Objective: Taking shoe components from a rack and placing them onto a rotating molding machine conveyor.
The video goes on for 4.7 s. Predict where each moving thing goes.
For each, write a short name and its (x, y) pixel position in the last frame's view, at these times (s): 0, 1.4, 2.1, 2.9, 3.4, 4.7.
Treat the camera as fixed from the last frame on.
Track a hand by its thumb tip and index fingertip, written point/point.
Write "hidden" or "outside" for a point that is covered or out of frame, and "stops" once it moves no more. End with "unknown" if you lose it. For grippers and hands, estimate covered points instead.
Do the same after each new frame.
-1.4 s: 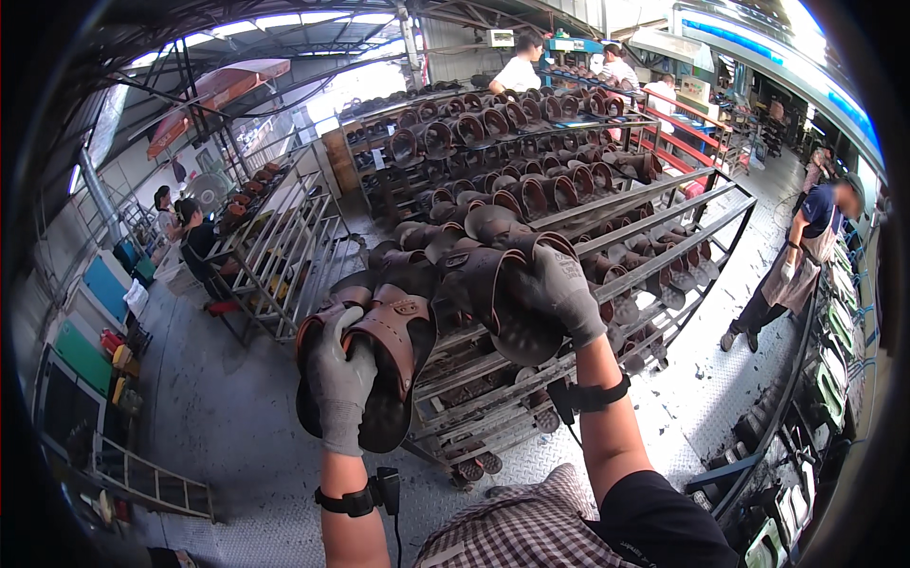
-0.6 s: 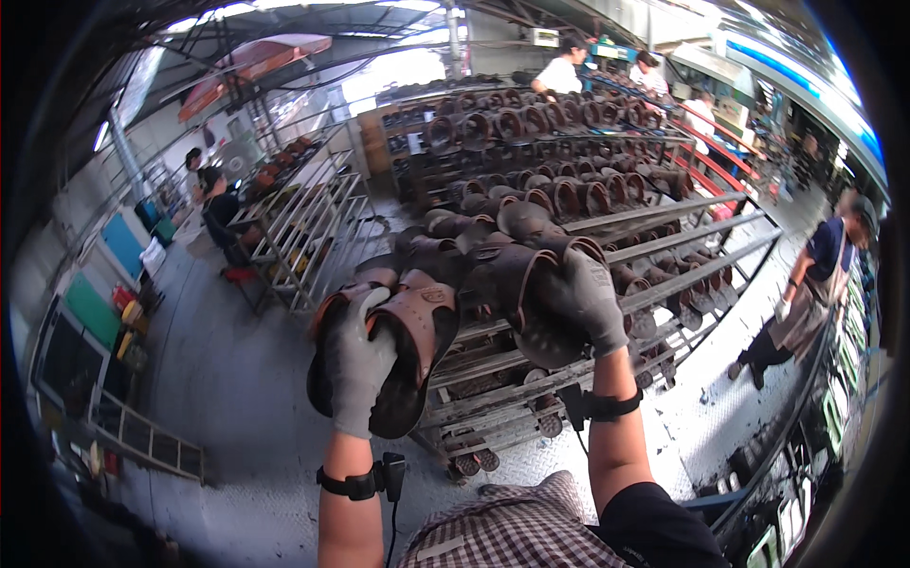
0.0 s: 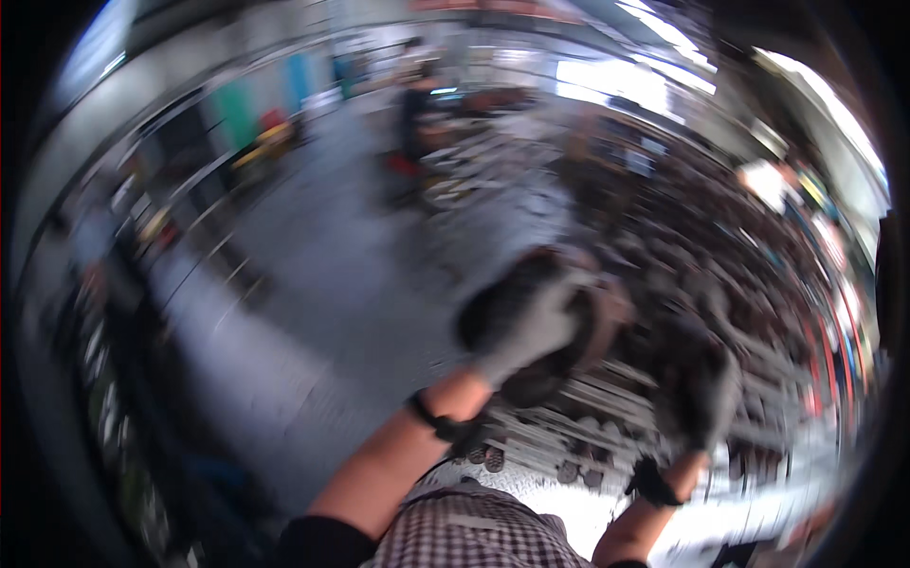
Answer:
brown sandal upper with blue insole: (569, 329) (324, 314) (352, 559) (201, 289) (323, 158) (388, 172)
brown sandal upper with blue insole: (505, 301) hidden hidden hidden (297, 172) (358, 167)
pair of dark brown sandal uppers: (690, 369) (394, 257) (260, 372) (263, 199) (413, 229) (460, 245)
left hand: (584, 308)/(598, 285) (308, 320)/(302, 303) outside (197, 307)/(187, 293) (320, 159)/(324, 144) (373, 175)/(383, 158)
right hand: (703, 357)/(704, 353) (354, 271)/(354, 255) (250, 362)/(246, 351) (222, 205)/(213, 194) (391, 186)/(409, 178) (459, 196)/(482, 204)

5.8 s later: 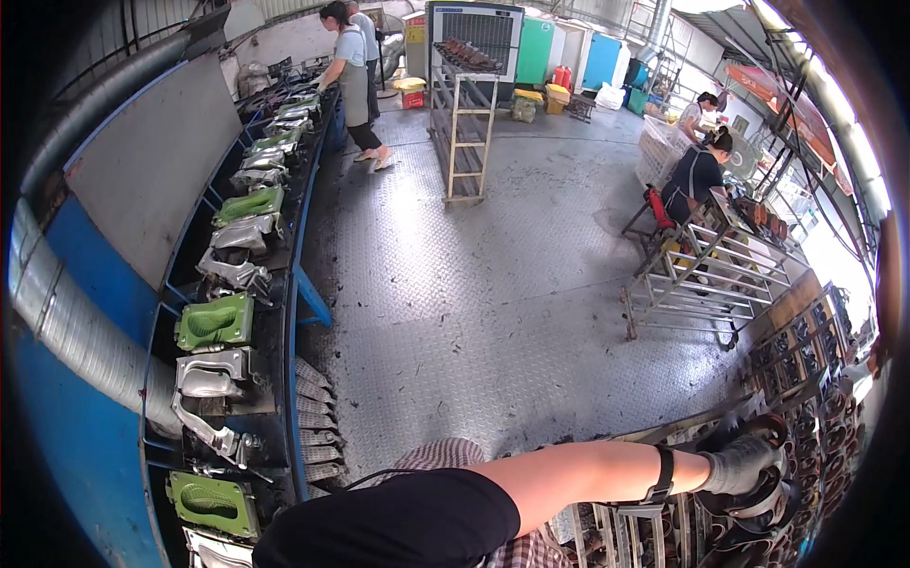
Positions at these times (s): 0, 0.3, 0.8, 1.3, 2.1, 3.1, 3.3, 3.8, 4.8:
brown sandal upper with blue insole: (754, 486) (753, 473) (750, 451) (744, 425) (731, 383) (718, 330) (713, 316) (720, 255) (714, 266)
pair of dark brown sandal uppers: hidden hidden hidden hidden hidden hidden hidden (731, 390) (733, 358)
left hand: (753, 472)/(772, 468) (760, 456)/(772, 448) (755, 433)/(767, 426) (750, 408)/(763, 399) (741, 368)/(751, 360) (720, 313)/(735, 305) (720, 300)/(733, 294) (717, 237)/(730, 230) (715, 242)/(733, 239)
right hand: (762, 534)/(763, 540) (763, 523)/(762, 532) (764, 512)/(760, 524) (764, 493)/(757, 509) (762, 448)/(761, 469) (758, 378)/(762, 403) (756, 365)/(762, 390) (765, 350)/(764, 382) (766, 324)/(769, 349)

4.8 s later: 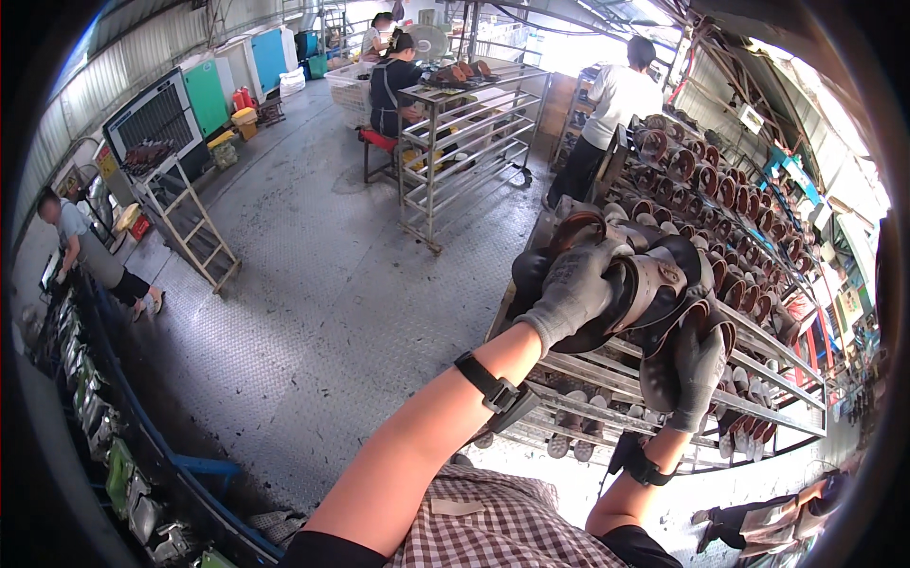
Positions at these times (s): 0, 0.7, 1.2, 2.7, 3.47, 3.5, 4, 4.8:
brown sandal upper with blue insole: (626, 295) (629, 295) (630, 293) (644, 275) (189, 435) (188, 440) (148, 412) (92, 360)
brown sandal upper with blue insole: (557, 253) (562, 247) (563, 246) (576, 206) hidden hidden hidden hidden
pair of dark brown sandal uppers: (680, 348) (677, 350) (680, 348) (636, 368) (280, 340) (272, 343) (180, 343) (116, 303)
left hand: (613, 269)/(625, 250) (611, 270)/(623, 248) (613, 266)/(624, 248) (611, 274)/(614, 226) (189, 454)/(179, 446) (185, 459)/(177, 453) (147, 427)/(139, 421) (91, 370)/(87, 375)
right hand: (695, 311)/(699, 313) (692, 314)/(699, 316) (695, 312)/(699, 314) (665, 342)/(674, 334) (285, 329)/(294, 323) (273, 329)/(283, 326) (171, 331)/(179, 332) (116, 295)/(121, 297)

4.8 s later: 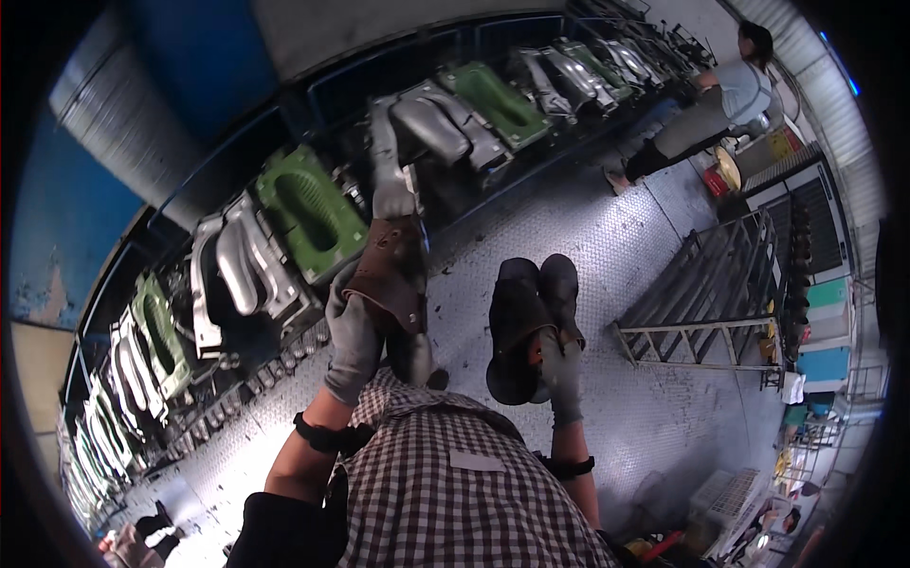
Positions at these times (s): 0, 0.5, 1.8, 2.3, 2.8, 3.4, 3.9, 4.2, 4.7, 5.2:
brown sandal upper with blue insole: (391, 284) (506, 153) (510, 83) (431, 85) (435, 164) (432, 133) (435, 126) stops
brown sandal upper with blue insole: hidden hidden (572, 56) (572, 56) (572, 56) (572, 56) (572, 56) (565, 76) (571, 57) (568, 95)
pair of dark brown sandal uppers: (532, 327) (588, 211) (609, 76) stops
silver metal shoe last: (431, 128) (431, 128) (431, 128) (433, 157) hidden hidden hidden hidden hidden hidden
silver metal shoe last: (573, 78) (573, 78) (573, 78) (573, 78) (573, 78) (573, 78) (573, 78) (573, 78) (569, 100) hidden
left hand: (362, 289)/(360, 263) (482, 154)/(478, 139) (518, 103)/(502, 99) (411, 136)/(418, 142) (412, 175)/(418, 182) (421, 116)/(399, 119) (451, 140)/(417, 140) (567, 92)/(545, 82) (571, 101)/(557, 105) (599, 136)/(598, 128)
right hand: (546, 333)/(546, 333) (597, 218)/(599, 214) (548, 95)/(537, 89) (462, 88)/(455, 77) (448, 152)/(444, 142) (449, 128)/(442, 108) (567, 71)/(584, 69) (573, 80)/(579, 85) (588, 57)/(587, 52) (589, 119)/(582, 117)

